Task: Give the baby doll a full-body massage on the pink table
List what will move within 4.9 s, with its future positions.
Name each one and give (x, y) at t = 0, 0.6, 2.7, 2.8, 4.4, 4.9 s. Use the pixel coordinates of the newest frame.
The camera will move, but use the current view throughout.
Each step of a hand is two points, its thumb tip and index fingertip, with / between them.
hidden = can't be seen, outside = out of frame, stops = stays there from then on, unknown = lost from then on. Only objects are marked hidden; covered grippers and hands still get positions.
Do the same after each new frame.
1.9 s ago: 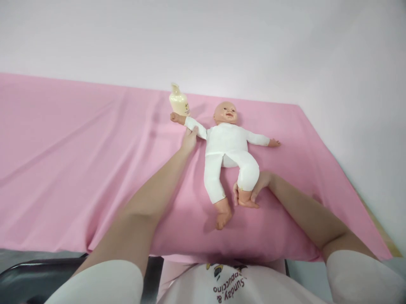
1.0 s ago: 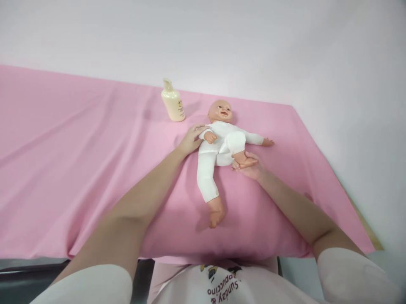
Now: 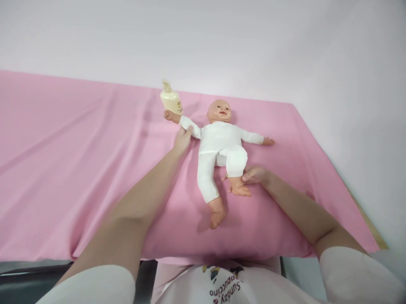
left hand: (192, 124)/(192, 124) (206, 137)/(207, 132) (195, 129)/(195, 122) (191, 125)/(190, 121) (197, 128)/(196, 124) unknown
right hand: (244, 180)/(223, 182) (244, 158)/(232, 165) (245, 173)/(228, 173) (251, 182)/(229, 182) (246, 172)/(228, 175) (257, 203)/(230, 199)

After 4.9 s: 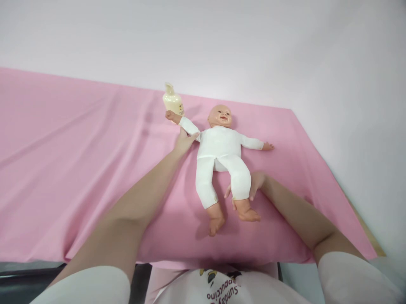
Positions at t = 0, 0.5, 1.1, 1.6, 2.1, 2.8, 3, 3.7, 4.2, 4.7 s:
baby doll with white body: (219, 150) (219, 150) (219, 150) (219, 150) (221, 151) (226, 151) (227, 150) (228, 154) (229, 155) (223, 156)
right hand: (256, 207)/(229, 202) (261, 170)/(236, 176) (250, 158)/(234, 165) (247, 154)/(230, 170) (242, 159)/(236, 161) (249, 140)/(246, 136) (253, 139)/(249, 136) (257, 136)/(253, 134) unknown

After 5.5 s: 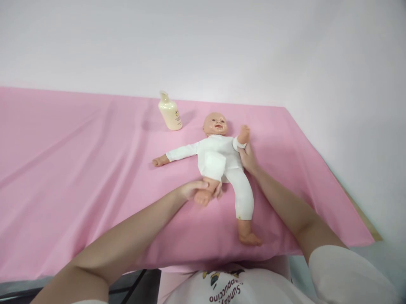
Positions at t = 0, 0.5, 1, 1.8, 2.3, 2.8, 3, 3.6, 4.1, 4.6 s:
left hand: (208, 185)/(216, 192) (192, 238)/(211, 236) (207, 173)/(215, 183) (205, 175)/(220, 185) (192, 227)/(221, 221) (209, 186)/(213, 198) (205, 174)/(210, 188) (203, 196)/(212, 211) (197, 232)/(215, 229) (188, 199)/(200, 212)
right hand: (237, 145)/(237, 138) (247, 139)/(247, 137) (241, 141)/(245, 135) (232, 148)/(234, 137) unknown

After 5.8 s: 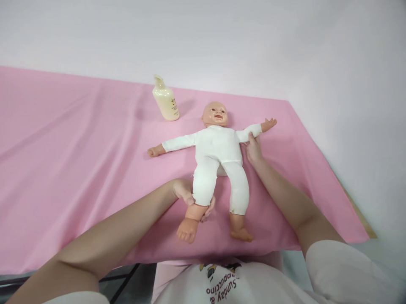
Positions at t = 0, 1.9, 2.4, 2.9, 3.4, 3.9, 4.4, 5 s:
right hand: (249, 132)/(249, 129) (248, 133)/(250, 128) (248, 132)/(250, 128) (245, 132)/(246, 130) (235, 138)/(238, 131) (250, 133)/(248, 131) (246, 133)/(251, 127) (228, 149)/(224, 137)

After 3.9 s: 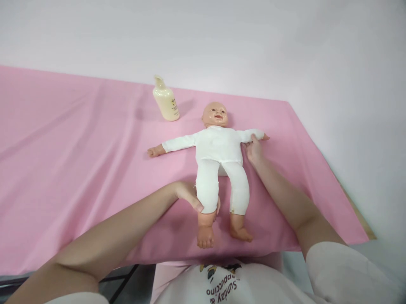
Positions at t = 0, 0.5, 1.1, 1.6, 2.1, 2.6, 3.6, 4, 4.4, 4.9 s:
left hand: (200, 219)/(217, 216) (186, 190)/(204, 201) (194, 168)/(209, 183) (193, 214)/(216, 215) (182, 229)/(212, 222) (176, 204)/(201, 205) (189, 219)/(211, 220) (175, 218)/(197, 226) (188, 156)/(199, 175) (195, 164)/(206, 183)
right hand: (250, 133)/(249, 132) (246, 134)/(251, 128) (228, 149)/(225, 137) (252, 133)/(267, 122) (252, 131)/(259, 122) (232, 143)/(230, 132) (249, 133)/(256, 127) (244, 136)/(253, 128) (235, 141)/(234, 132) (233, 142)/(230, 134)

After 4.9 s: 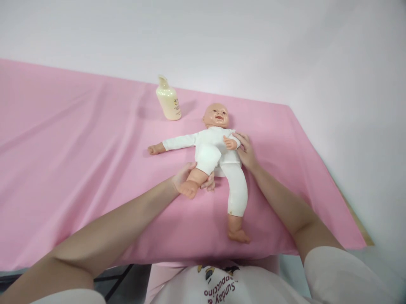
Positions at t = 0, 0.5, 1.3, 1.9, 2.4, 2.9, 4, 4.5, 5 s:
left hand: (195, 163)/(205, 183) (193, 211)/(201, 201) (192, 161)/(200, 184) (193, 162)/(202, 186) (199, 201)/(212, 201) (189, 177)/(200, 201) (194, 174)/(205, 195) (181, 230)/(206, 220) (183, 162)/(197, 177)
right hand: (234, 144)/(231, 135) (248, 137)/(249, 132) (243, 139)/(247, 124) (230, 145)/(231, 134) unknown

